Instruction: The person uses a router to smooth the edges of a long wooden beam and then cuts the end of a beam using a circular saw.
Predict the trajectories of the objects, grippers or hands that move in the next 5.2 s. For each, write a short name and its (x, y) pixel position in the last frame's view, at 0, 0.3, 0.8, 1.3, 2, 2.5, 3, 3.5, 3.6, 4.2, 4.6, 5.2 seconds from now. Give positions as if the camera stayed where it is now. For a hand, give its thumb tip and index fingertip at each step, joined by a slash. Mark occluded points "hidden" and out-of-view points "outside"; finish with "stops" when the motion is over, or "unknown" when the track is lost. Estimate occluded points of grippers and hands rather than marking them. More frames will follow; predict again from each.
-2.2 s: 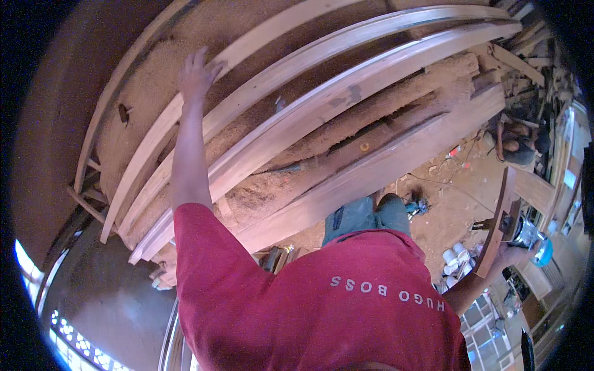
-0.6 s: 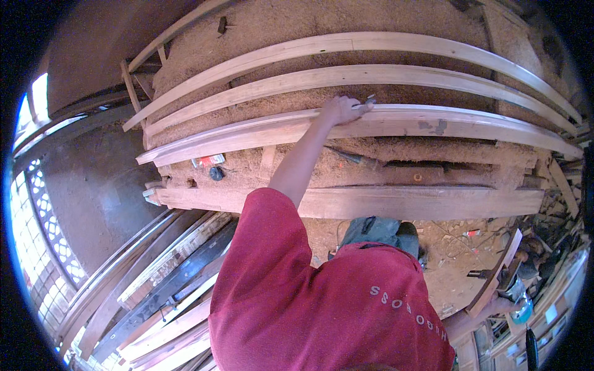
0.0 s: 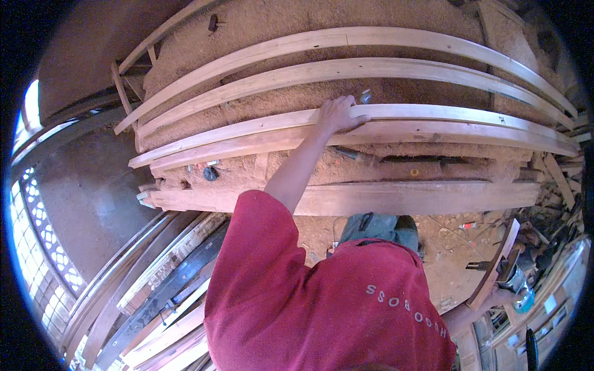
teal trim router with wooden guide fence: (516, 284) (514, 287) (506, 291) (499, 286) (485, 292) (485, 287) (481, 289) (467, 290) (464, 292) (461, 291) (461, 298) (464, 290)
long pale planed wooden beam: (367, 112) (371, 107) (389, 86) (414, 89) (439, 110) (420, 109) (444, 114) (454, 122) (459, 137) (468, 167) (473, 169) (398, 172)
left hand: (370, 120)/(351, 108) (376, 116)/(353, 107) (370, 92)/(346, 88) (358, 112)/(351, 91) (346, 141)/(336, 123) (345, 136)/(339, 122) (401, 128)/(392, 107) (404, 139)/(413, 119) (407, 155)/(414, 139) (440, 177)/(456, 158) (467, 178)/(479, 166) (317, 195)/(319, 173)
right hand: (526, 289)/(524, 275) (523, 291)/(522, 277) (517, 297)/(515, 281) (507, 296)/(507, 284) (491, 299)/(491, 289) (493, 294)/(491, 283) (488, 297)/(486, 286) (472, 298)/(471, 290) (469, 299)/(469, 291) (466, 299)/(465, 291) (467, 303)/(466, 295) (468, 300)/(469, 289)

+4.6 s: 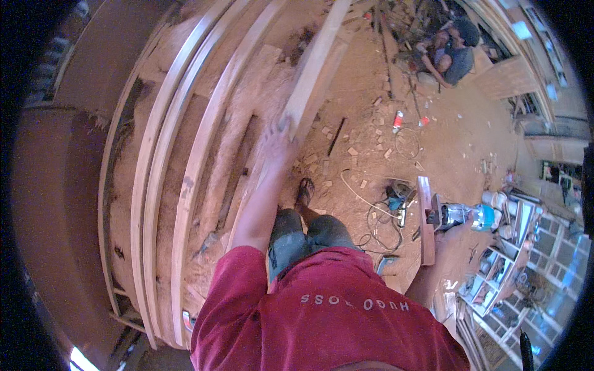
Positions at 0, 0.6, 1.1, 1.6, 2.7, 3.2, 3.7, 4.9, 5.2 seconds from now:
teal trim router with wooden guide fence: (459, 216) (442, 225) (406, 313) outside outside (267, 345) (250, 286) (251, 275) (258, 258)
long pale planed wooden beam: (288, 125) (261, 221) (244, 256) (238, 266) outside outside (247, 241) (255, 216) (243, 242)
left hand: (298, 138)/(287, 114) (246, 305)/(225, 295) (241, 302)/(225, 291) (238, 290)/(219, 275) outside outside (207, 287)/(216, 271) (226, 286)/(227, 272) (227, 287)/(227, 272)
right hand: (473, 211)/(462, 204) (460, 228)/(448, 214) (425, 324)/(420, 301) outside/(369, 367) outside (243, 343)/(260, 332) (232, 282)/(240, 276) (252, 264)/(259, 254) (243, 254)/(263, 246)

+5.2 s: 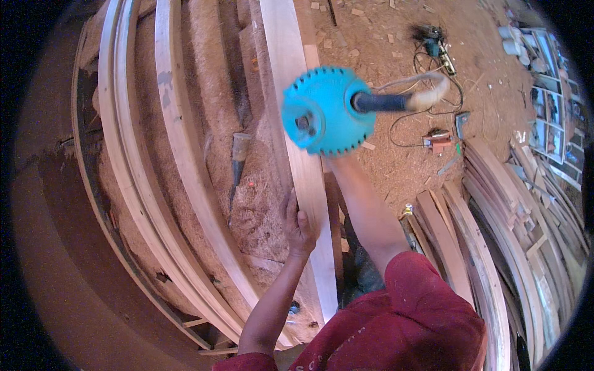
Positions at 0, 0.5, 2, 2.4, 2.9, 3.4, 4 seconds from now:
teal trim router with wooden guide fence: (329, 111) (307, 5) (313, 53) outside outside (301, 10) (313, 0)
long pale planed wooden beam: (295, 139) (300, 121) (301, 146) (291, 100) (286, 64) (290, 89) (288, 73)
left hand: (305, 213)/(294, 190) (308, 211)/(294, 194) (251, 79)/(266, 67) (263, 76)/(265, 65) (272, 83)/(269, 73) (264, 92)/(266, 82) (279, 92)/(274, 84)
right hand: (299, 121)/(326, 83) (266, 37)/(311, 2) (274, 66)/(314, 34) outside outside (260, 25)/outside (265, 14)/outside

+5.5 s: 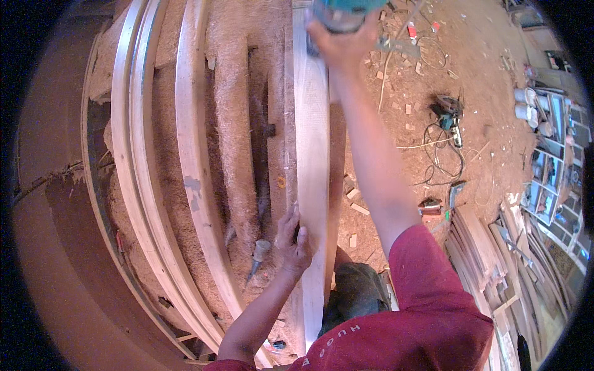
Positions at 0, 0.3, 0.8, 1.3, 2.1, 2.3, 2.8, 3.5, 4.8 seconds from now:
teal trim router with wooden guide fence: (342, 17) (314, 8) (343, 111) (349, 289) (327, 350) (333, 333) (343, 302) (325, 266) (332, 291)
long pale planed wooden beam: (313, 158) (314, 150) (312, 208) (315, 291) (313, 296) (316, 289) (313, 281) (315, 277) (309, 277)
left hand: (303, 228)/(298, 209) (304, 229)/(297, 211) (291, 224)/(294, 203) (284, 287)/(289, 264) (300, 337)/(305, 320) (302, 337)/(305, 320) (303, 333)/(305, 318) (303, 335)/(305, 319) (300, 327)/(302, 315)
right hand: (305, 18)/outside outside (300, 128)/(349, 97) (317, 298)/(334, 283) (328, 339)/(330, 336) (332, 325)/(331, 313) (317, 304)/(323, 294) (310, 269)/(349, 250) (308, 294)/(336, 288)

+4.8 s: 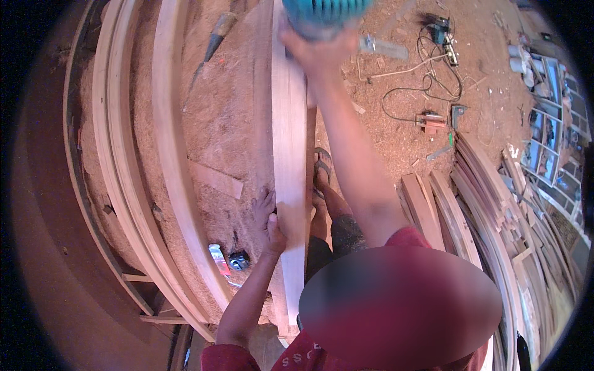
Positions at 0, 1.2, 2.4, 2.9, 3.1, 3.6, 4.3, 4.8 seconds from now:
teal trim router with wooden guide fence: (325, 17) (407, 218) (317, 320) (321, 314) (325, 303) (347, 203) (319, 316) (334, 257)
long pale planed wooden beam: (291, 116) (298, 152) (303, 226) (304, 231) (305, 232) (302, 253) (303, 232) (305, 204)
left hand: (272, 214)/(278, 197) (318, 96)/(288, 52) (287, 205)/(282, 184) (287, 210)/(284, 187) (282, 214)/(284, 188) (285, 210)/(289, 186) (279, 213)/(280, 186) (281, 217)/(287, 188)
right hand: (285, 29)/(330, 2) (364, 221)/(385, 193) (313, 314)/(324, 308) (323, 303)/(327, 300) (327, 287)/(327, 279) (327, 219)/(325, 205) (319, 304)/(328, 301) (329, 232)/(324, 219)

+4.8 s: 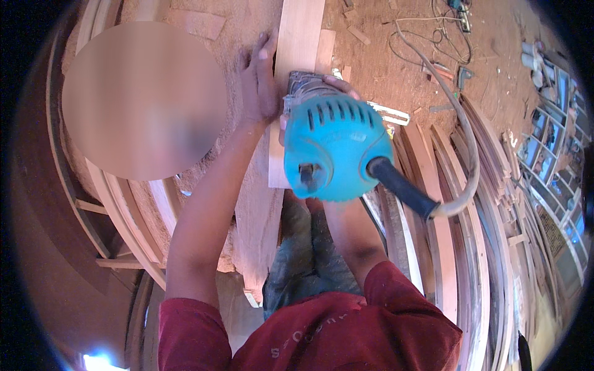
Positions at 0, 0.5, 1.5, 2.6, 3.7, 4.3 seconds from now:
teal trim router with wooden guide fence: (332, 141) (346, 71) outside hidden outside outside
long pale planed wooden beam: (299, 46) (305, 7) outside outside outside (320, 16)
left hand: (264, 52)/(278, 32) (270, 56)/(275, 39) (287, 69)/(281, 49) (304, 76)/(295, 49) (327, 117)/(280, 94) (331, 134)/(284, 110)
right hand: (329, 94)/(322, 82) (309, 52)/(321, 31) outside unknown

